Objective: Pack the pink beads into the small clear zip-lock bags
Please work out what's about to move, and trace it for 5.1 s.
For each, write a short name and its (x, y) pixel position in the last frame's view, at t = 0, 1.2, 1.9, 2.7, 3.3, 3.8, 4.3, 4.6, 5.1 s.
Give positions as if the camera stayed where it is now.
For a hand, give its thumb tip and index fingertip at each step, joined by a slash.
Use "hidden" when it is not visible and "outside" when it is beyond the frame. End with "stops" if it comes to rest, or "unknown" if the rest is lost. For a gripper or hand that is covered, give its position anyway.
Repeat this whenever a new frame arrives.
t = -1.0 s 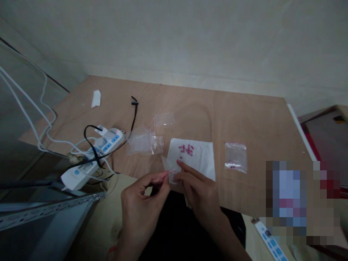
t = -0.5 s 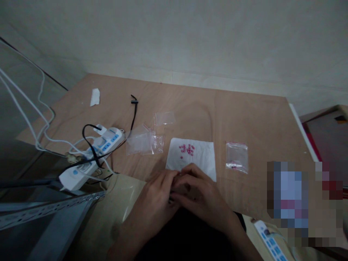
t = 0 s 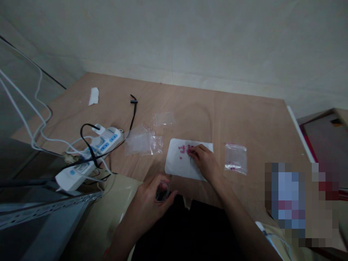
small clear zip-lock bag: (162, 191) (166, 180) (182, 185) (195, 188) (207, 191) (205, 195) (236, 157) stops
small clear zip-lock bag: hidden hidden hidden hidden hidden hidden (140, 141) (138, 138) (181, 179)
left hand: (171, 191)/(168, 186) (178, 180)/(170, 173) (192, 194)/(182, 165) (198, 179)/(197, 182) (201, 181)/(208, 188) (203, 188)/(209, 194) (148, 126)/(142, 133) (138, 128)/(138, 136) (176, 183)/(175, 196)
right hand: (190, 153)/(187, 152) (182, 157)/(180, 159) (187, 187)/(187, 193) (200, 185)/(202, 162) (220, 187)/(218, 175) (216, 185)/(214, 180) (251, 144)/(250, 141) (226, 148)/(220, 148) (189, 175)/(182, 172)

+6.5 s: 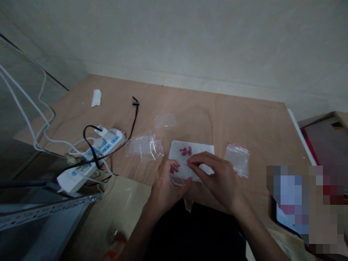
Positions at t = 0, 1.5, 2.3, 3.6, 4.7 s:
small clear zip-lock bag: (178, 176) (185, 177) (189, 177) (220, 220) (200, 180)
left hand: (185, 178)/(178, 169) (182, 170)/(181, 171) (190, 171)/(189, 176) (233, 222)/(222, 216) (194, 173)/(195, 176)
right hand: (189, 162)/(184, 163) (191, 177)/(189, 170) (195, 172)/(195, 176) (245, 246)/(227, 228) (210, 177)/(207, 173)

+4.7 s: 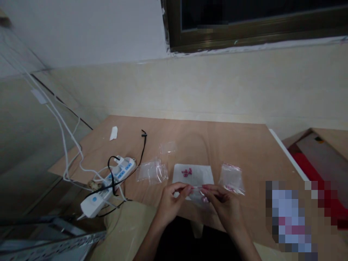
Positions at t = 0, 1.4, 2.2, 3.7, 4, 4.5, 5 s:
small clear zip-lock bag: (198, 196) (210, 188) (230, 175) stops
small clear zip-lock bag: hidden hidden (176, 182) (169, 196) (170, 188) stops
left hand: (191, 188)/(193, 192) (175, 171)/(178, 184) (178, 184)/(181, 190) (177, 196)/(174, 192) (178, 186)/(174, 183) stops
right hand: (201, 189)/(202, 188) (218, 177)/(212, 184) (181, 182)/(179, 182) (193, 171)/(189, 173) (194, 171)/(191, 173) (188, 173)/(189, 167) (194, 171)/(190, 169)

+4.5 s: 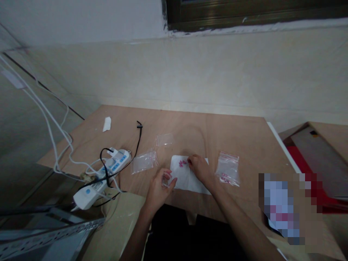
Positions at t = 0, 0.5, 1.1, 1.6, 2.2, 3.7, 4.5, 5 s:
small clear zip-lock bag: (166, 181) (168, 181) (177, 186) (183, 196) (185, 198) (224, 169) (222, 166) (222, 166)
small clear zip-lock bag: hidden hidden hidden hidden hidden (146, 158) (174, 179) (175, 194)
left hand: (175, 178)/(171, 175) (176, 179)/(172, 174) (184, 184)/(181, 176) (192, 206)/(178, 183) (181, 192)/(182, 197) (152, 158)/(150, 164) (172, 187)/(172, 199) (177, 196)/(180, 186)
right hand: (185, 166)/(186, 160) (191, 163)/(186, 162) (176, 183)/(169, 182) (187, 200)/(187, 206) (196, 195)/(197, 187) (231, 159)/(230, 160) (185, 181)/(179, 176) (179, 191)/(177, 192)

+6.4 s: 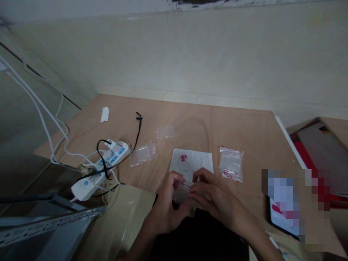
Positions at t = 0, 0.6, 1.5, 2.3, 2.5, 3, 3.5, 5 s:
small clear zip-lock bag: (181, 191) (189, 188) (193, 193) (192, 195) (213, 180) (228, 161) stops
small clear zip-lock bag: hidden hidden hidden hidden hidden (143, 153) (172, 178) (185, 188)
left hand: (188, 196)/(183, 182) (185, 180)/(184, 183) (188, 186)/(188, 190) (190, 186)/(192, 193) (162, 161)/(165, 171) (143, 158)/(144, 162) (167, 183)/(166, 197) (181, 181)/(186, 189)
right hand: (190, 193)/(189, 197) (194, 182)/(193, 173) (196, 188)/(196, 193) (195, 187)/(188, 191) (221, 170)/(219, 166) (217, 154)/(214, 152) (181, 171)/(177, 170) (186, 179)/(181, 179)

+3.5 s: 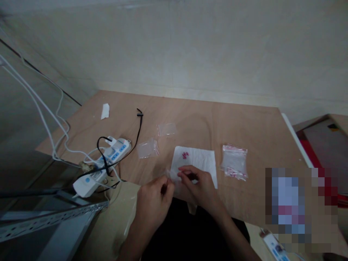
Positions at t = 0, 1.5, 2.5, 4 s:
small clear zip-lock bag: (174, 176) (187, 186) (190, 192) (215, 180)
left hand: (168, 181)/(167, 195) (183, 179)/(188, 188) (190, 189)/(188, 185) (160, 154)/(163, 167)
right hand: (183, 170)/(179, 168) (188, 178)/(183, 178) (207, 197)/(197, 201) (224, 167)/(223, 167)

